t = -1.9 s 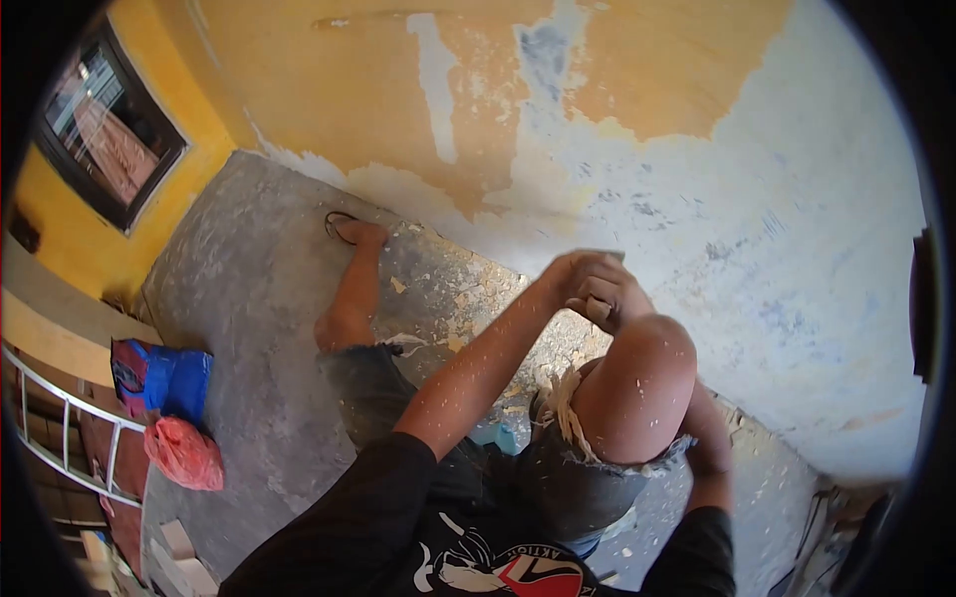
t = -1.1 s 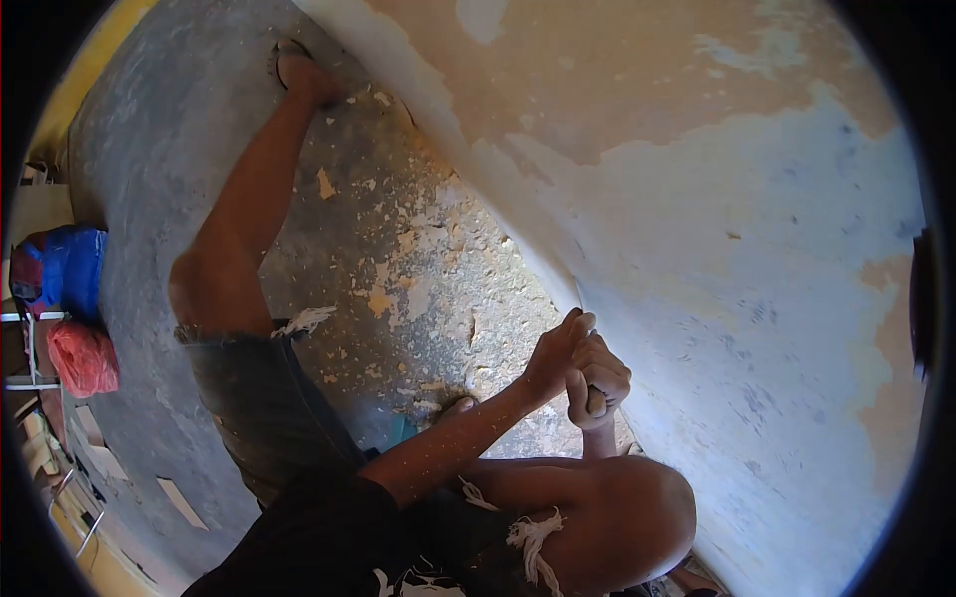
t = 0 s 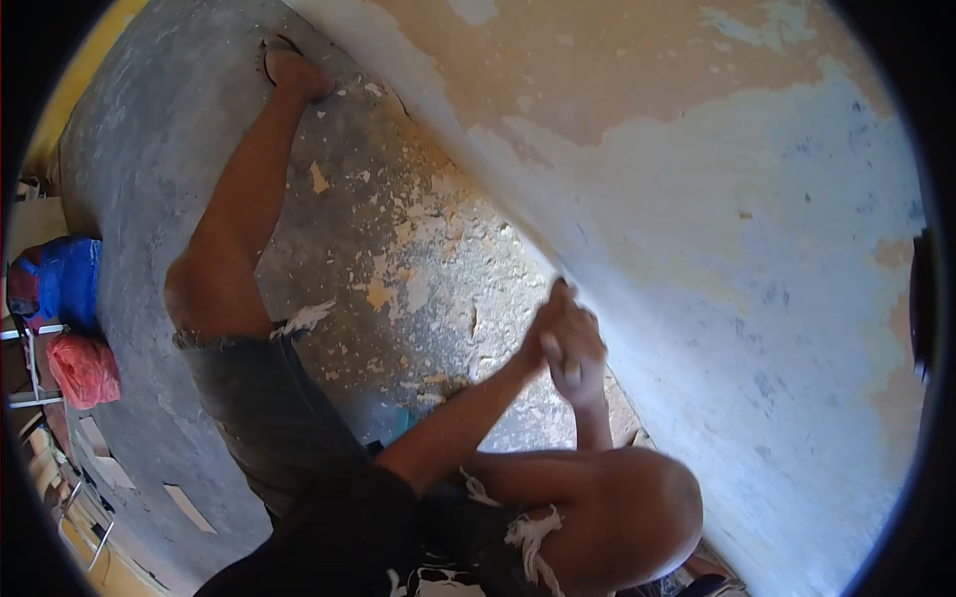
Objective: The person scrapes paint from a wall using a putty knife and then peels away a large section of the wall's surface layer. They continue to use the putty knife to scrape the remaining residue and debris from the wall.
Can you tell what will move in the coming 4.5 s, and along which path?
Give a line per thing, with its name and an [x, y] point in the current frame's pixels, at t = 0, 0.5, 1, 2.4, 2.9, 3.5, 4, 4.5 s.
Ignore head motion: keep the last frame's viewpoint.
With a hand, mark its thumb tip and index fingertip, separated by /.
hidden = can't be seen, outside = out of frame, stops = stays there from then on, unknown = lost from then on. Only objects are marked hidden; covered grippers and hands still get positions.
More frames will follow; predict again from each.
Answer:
metal putty knife with wooden handle: [569, 325] [543, 291] [692, 378] [774, 463] [765, 468] [750, 446] [744, 451] [697, 376]
left hand: [582, 312]/[572, 298] [556, 277]/[547, 259] [690, 365]/[696, 348] [766, 453]/[754, 452] [770, 453]/[761, 441] [744, 445]/[738, 437] [750, 440]/[736, 431] [710, 378]/[698, 369]
right hand: [545, 334]/[553, 343] [516, 314]/[530, 319] [708, 415]/[693, 420] [761, 592]/[736, 551] outside/[733, 558] [720, 566]/[713, 538] [727, 567]/[715, 536] [689, 437]/[685, 453]

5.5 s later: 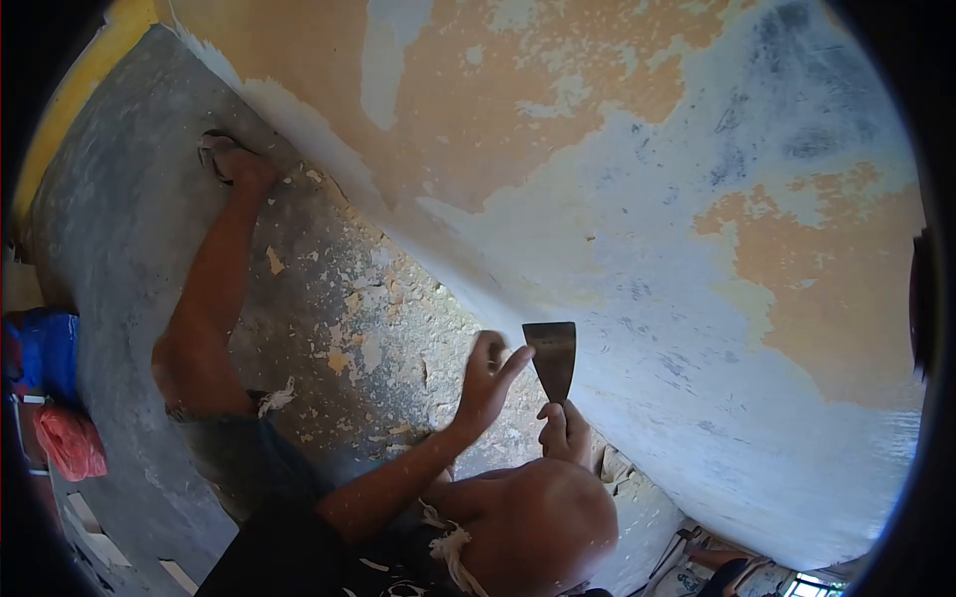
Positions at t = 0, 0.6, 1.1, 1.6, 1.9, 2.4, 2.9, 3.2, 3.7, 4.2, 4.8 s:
metal putty knife with wooden handle: [554, 379] [542, 371] [538, 368] [532, 349] [534, 372] [524, 353] [545, 356] [558, 363] [564, 365] [538, 355] [541, 346]
left hand: [528, 352]/[508, 346] [538, 335]/[553, 346] [531, 334]/[549, 345] [519, 317]/[540, 330] [531, 340]/[548, 350] [518, 316]/[535, 330] [543, 316]/[563, 324] [553, 318]/[572, 333] [554, 317]/[577, 333] [539, 316]/[555, 320] [542, 303]/[556, 314]
right hand: [557, 403]/[543, 419] [535, 389]/[528, 395] [531, 398]/[523, 400] [530, 380]/[526, 387] [518, 390]/[514, 394] [519, 378]/[514, 381] [542, 388]/[527, 389] [557, 394]/[538, 403] [565, 399]/[550, 421] [538, 381]/[524, 386] [537, 364]/[525, 375]

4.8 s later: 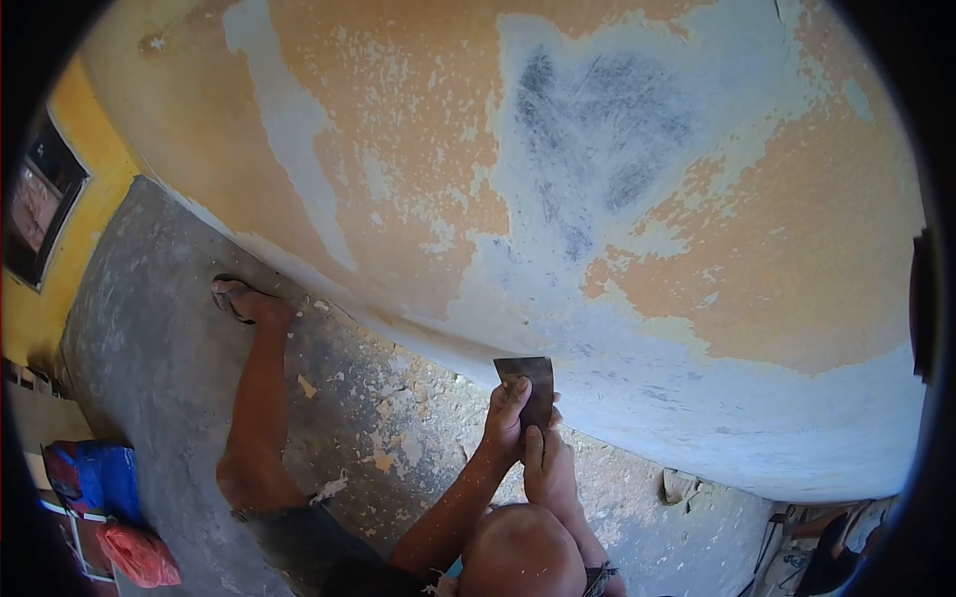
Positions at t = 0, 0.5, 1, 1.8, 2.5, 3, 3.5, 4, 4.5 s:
metal putty knife with wooden handle: [533, 412] [539, 404] [541, 400] [502, 380] [536, 402] [535, 400] [516, 380] [514, 379] [507, 372]
left hand: [520, 377]/[539, 381] [521, 374]/[543, 378] [518, 368]/[541, 372] [475, 339]/[507, 342] [519, 367]/[542, 367] [510, 361]/[537, 368] [487, 346]/[519, 351] [490, 347]/[521, 354] [480, 334]/[512, 344]
right hand: [534, 428]/[530, 438] [536, 430]/[533, 438] [542, 426]/[538, 438] [507, 418]/[511, 427] [538, 429]/[535, 436] [522, 433]/[521, 431] [518, 432]/[519, 414] [512, 409]/[515, 422] [501, 410]/[509, 420]

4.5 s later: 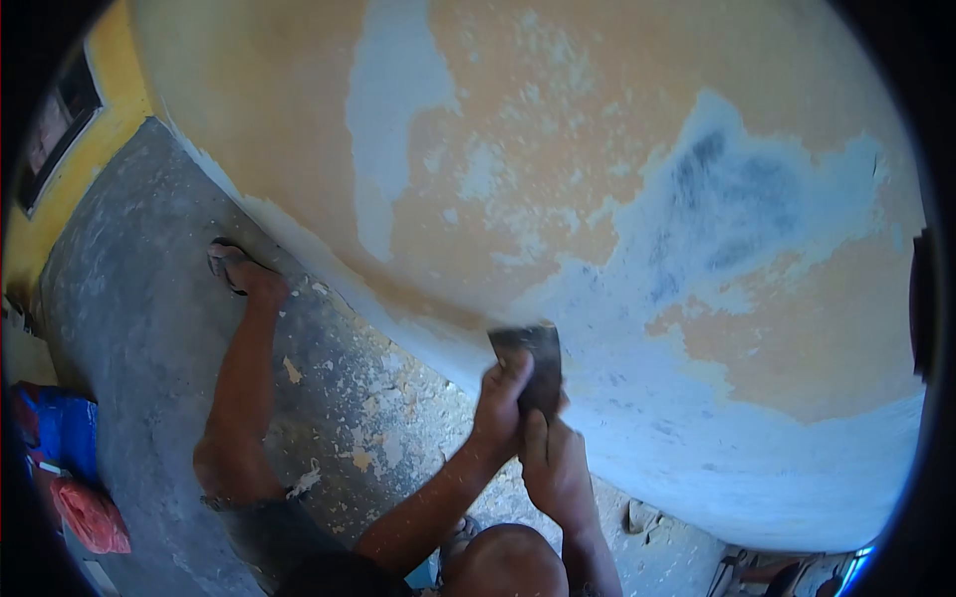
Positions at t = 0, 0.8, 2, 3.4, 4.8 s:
metal putty knife with wooden handle: [538, 391] [537, 401] [531, 397] [545, 412] [539, 432]
left hand: [520, 350]/[545, 364] [515, 359]/[541, 368] [513, 360]/[535, 370] [530, 376]/[553, 386] [531, 397]/[548, 408]
right hand: [526, 428]/[530, 437] [527, 432]/[522, 428] [528, 421]/[521, 433] [542, 438]/[539, 440] [536, 449]/[532, 463]

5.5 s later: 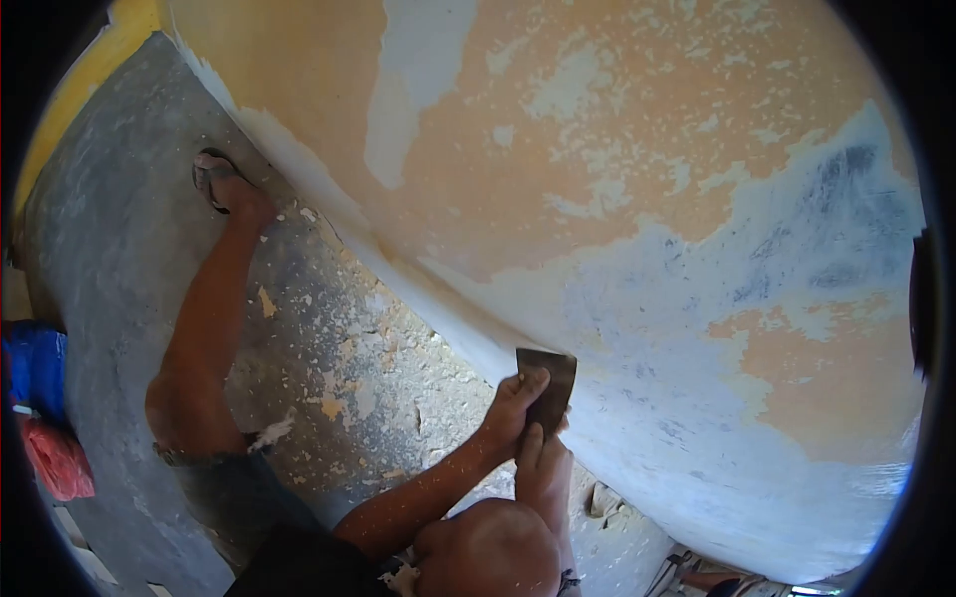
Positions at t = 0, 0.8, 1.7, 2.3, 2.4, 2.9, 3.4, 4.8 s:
metal putty knife with wooden handle: [544, 409] [539, 403] [534, 367] [532, 377] [536, 366] [528, 363] [520, 376] [510, 376]
left hand: [541, 366]/[556, 384] [535, 360]/[552, 379] [520, 323]/[543, 335] [525, 325]/[547, 348] [525, 318]/[544, 338] [512, 309]/[538, 333] [506, 322]/[534, 341] [498, 325]/[516, 345]
right hand: [539, 425]/[530, 434] [528, 416]/[518, 432] [528, 400]/[516, 399] [515, 405]/[509, 406] [516, 409]/[519, 398] [506, 401]/[505, 387] [499, 406]/[501, 388] [495, 396]/[490, 408]

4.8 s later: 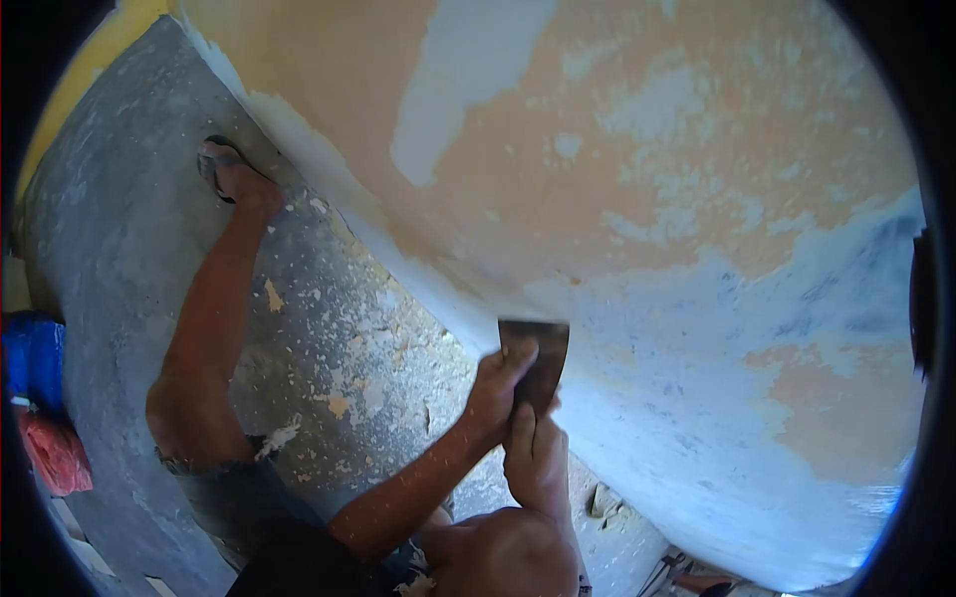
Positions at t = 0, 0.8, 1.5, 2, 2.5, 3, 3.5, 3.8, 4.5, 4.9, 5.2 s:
metal putty knife with wooden handle: [535, 387] [523, 368] [525, 383] [467, 368] [326, 440] outside [668, 577] [671, 512] [643, 465] [634, 477] [615, 462]
left hand: [526, 335]/[542, 354] [514, 328]/[535, 351] [512, 341]/[533, 360] [441, 328]/[475, 327] [300, 416]/[320, 405] [402, 593]/[430, 573] [616, 541]/[659, 519] [659, 482]/[660, 484] [643, 446]/[644, 449] [636, 462]/[639, 463] [620, 446]/[618, 444]
right hand: [520, 407]/[513, 418] [515, 402]/[508, 411] [516, 400]/[509, 414] [475, 412]/[479, 403] outside/[567, 578] outside [674, 589]/[646, 575] outside/[672, 574] [641, 549]/[644, 533] [611, 553]/[625, 546] [607, 528]/[620, 531]

